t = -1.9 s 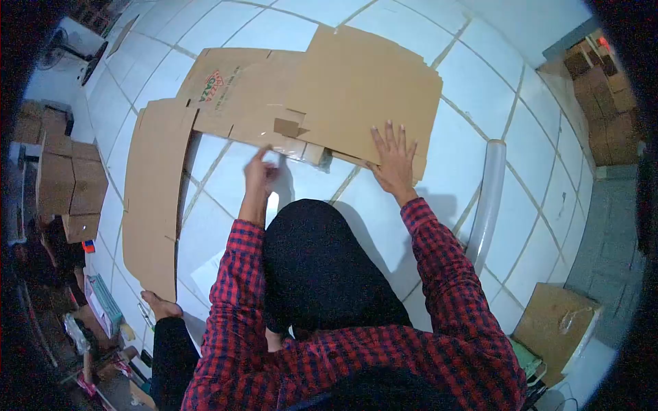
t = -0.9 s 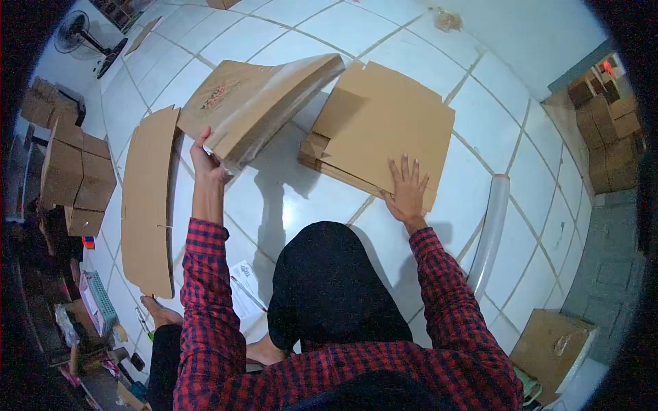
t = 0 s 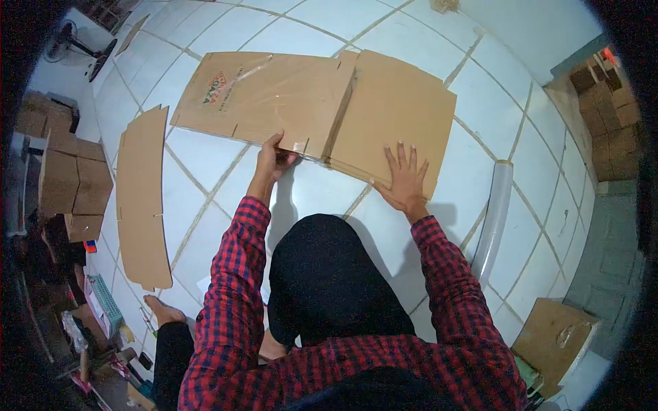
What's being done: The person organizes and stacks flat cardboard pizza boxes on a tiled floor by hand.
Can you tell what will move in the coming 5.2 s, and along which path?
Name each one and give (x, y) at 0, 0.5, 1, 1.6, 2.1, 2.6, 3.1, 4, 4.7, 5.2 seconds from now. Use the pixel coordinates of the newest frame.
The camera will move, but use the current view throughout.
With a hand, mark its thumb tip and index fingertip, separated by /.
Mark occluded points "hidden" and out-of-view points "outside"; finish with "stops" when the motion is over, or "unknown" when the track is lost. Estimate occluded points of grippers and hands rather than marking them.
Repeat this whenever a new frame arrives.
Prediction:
plastic-wrapped bundle of printed flat pizza boxes: (265, 101) (219, 137) (176, 288) stops
flat brown cardboard pizza box blank: (141, 195) (141, 195) (138, 210) (132, 218) (62, 270) (67, 324) (44, 223) (350, 290) (346, 276) (344, 254)
left hand: (278, 130)/(290, 138) (296, 148)/(306, 161) (164, 264)/(152, 265) (160, 271)/(156, 267) unknown
right hand: (376, 179)/(388, 146) (378, 178)/(389, 149) (459, 159)/(444, 147) (450, 141)/(433, 125) (75, 263)/(27, 253) unknown

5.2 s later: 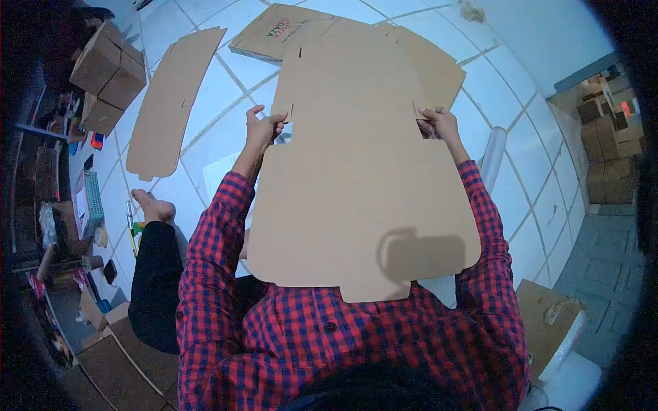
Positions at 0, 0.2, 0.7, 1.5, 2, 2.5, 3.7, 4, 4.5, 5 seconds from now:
flat brown cardboard pizza box blank: (358, 149) (358, 152) (353, 145) (357, 45) (353, 73) (357, 128) (359, 108) (492, 168) (450, 142) (412, 20)
left hand: (282, 111)/(269, 109) (275, 119)/(277, 113) (281, 138)/(284, 108) (296, 99)/(285, 110) (276, 101)/(265, 99) (286, 171)/(285, 159) (285, 173)/(282, 166) (320, 164)/(337, 144) (296, 177)/(317, 159) (309, 123)/(297, 104)
right hand: (421, 108)/(430, 112) (425, 108)/(430, 110) (418, 128)/(414, 109) (395, 103)/(406, 118) (406, 133)/(426, 149) (410, 199)/(411, 181) (414, 195)/(416, 180) (428, 133)/(428, 128) (440, 104)/(433, 99) (421, 89)/(420, 74)

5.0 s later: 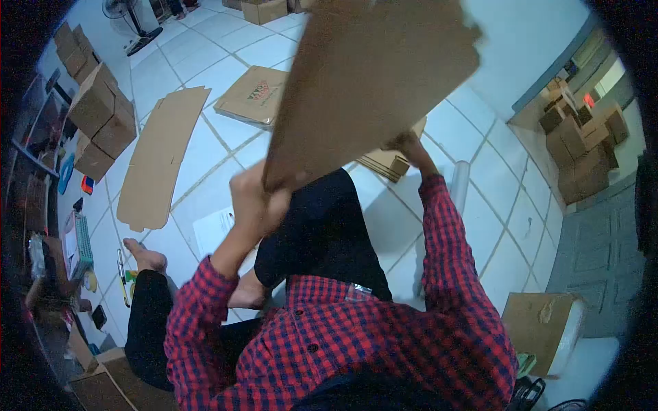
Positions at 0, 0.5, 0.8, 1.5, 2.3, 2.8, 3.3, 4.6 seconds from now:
plastic-wrapped bundle of printed flat pizza boxes: (255, 98) (255, 98) (255, 98) (255, 98) (297, 96) (285, 98) (273, 100) (290, 110)
flat brown cardboard pizza box blank: (370, 82) (360, 82) (376, 115) (374, 120) (377, 118) (376, 113) (376, 109) (376, 120)
left hand: (293, 177)/(283, 163) (311, 94)/(302, 76) (340, 112)/(331, 95) (336, 117)/(328, 103) (319, 128)/(322, 135) (277, 110)/(285, 117) (246, 103)/(252, 107) (291, 132)/(296, 139)
right hand: (384, 140)/(383, 127) (402, 143)/(400, 139) (402, 167)/(409, 165) (352, 139)/(355, 114) (344, 132)/(331, 113) (347, 126)/(337, 105) (349, 126)/(338, 107) (387, 170)/(404, 154)

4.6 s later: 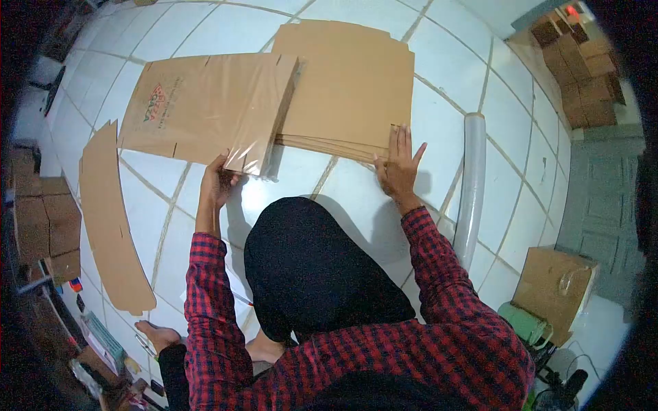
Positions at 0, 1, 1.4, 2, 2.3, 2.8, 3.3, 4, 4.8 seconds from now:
flat brown cardboard pizza box blank: (108, 221) (107, 253) (108, 244) (112, 235) (115, 234) (113, 253) (130, 286) (206, 344) (206, 309)
left hand: (224, 151)/(237, 157) (141, 299)/(139, 321) (139, 296)/(142, 304) (127, 299)/(119, 305) (122, 297)/(111, 293) (125, 302)/(129, 306) (160, 347)/(155, 341) outside/(181, 403) (207, 337)/(203, 331)

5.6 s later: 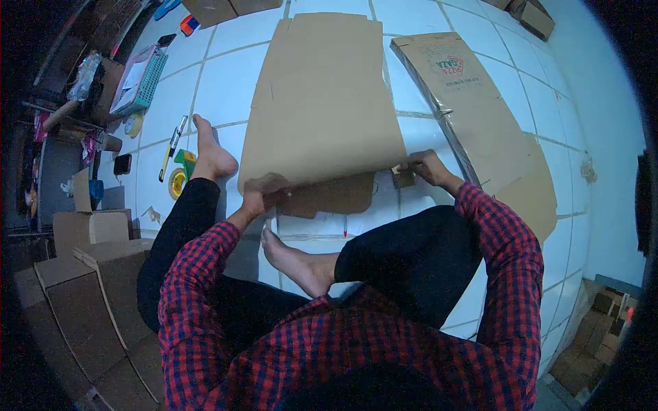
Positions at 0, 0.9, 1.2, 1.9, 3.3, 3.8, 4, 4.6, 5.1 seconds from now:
flat brown cardboard pizza box blank: (324, 118) (321, 118) (321, 117) (317, 113) (547, 184) (530, 198) (531, 198) (533, 195) (536, 195)
left hand: (287, 193)/(283, 179) (292, 157)/(288, 135) unknown
right hand: (403, 168)/(404, 166) (389, 146)/(412, 142) (412, 165)/(407, 159) (391, 145)/(399, 148) (533, 263)/(535, 257) (516, 249)/(534, 254) (506, 236)/(528, 227) (506, 194)/(517, 174) (517, 199)/(527, 176)

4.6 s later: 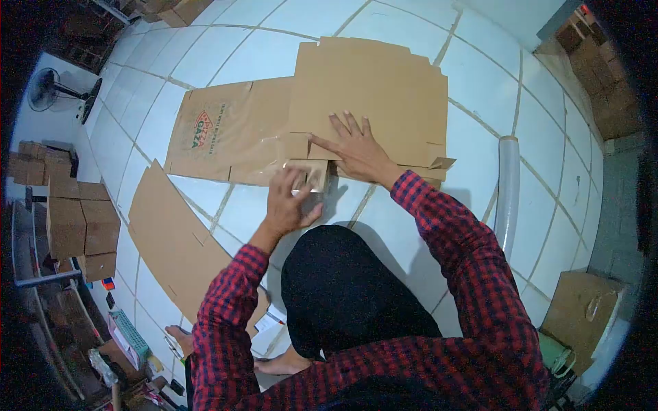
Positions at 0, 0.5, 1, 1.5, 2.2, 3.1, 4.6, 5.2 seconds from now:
plastic-wrapped bundle of printed flat pizza boxes: (245, 134) (239, 133) (221, 111) (248, 131) (248, 139) (247, 217) stops
flat brown cardboard pizza box blank: (370, 103) (373, 99) (373, 89) (382, 106) stops
flat brown cardboard pizza box blank: (180, 241) (180, 241) (180, 241) (180, 241) (180, 241) (184, 268) (230, 294) (229, 294)
left hand: (317, 197)/(313, 170) (296, 182)/(303, 148) (212, 151)/(193, 123) (280, 178)/(288, 149) (301, 219)/(302, 179) (207, 319)/(195, 326) (197, 321)/(196, 317) (197, 323)/(194, 320)
right hand: (336, 155)/(314, 134) (346, 146)/(319, 123) (350, 140)/(328, 114) (338, 165)/(327, 143) (411, 185)/(441, 163) (433, 166)/(435, 154) (222, 262)/(217, 249) (216, 262)/(216, 242)

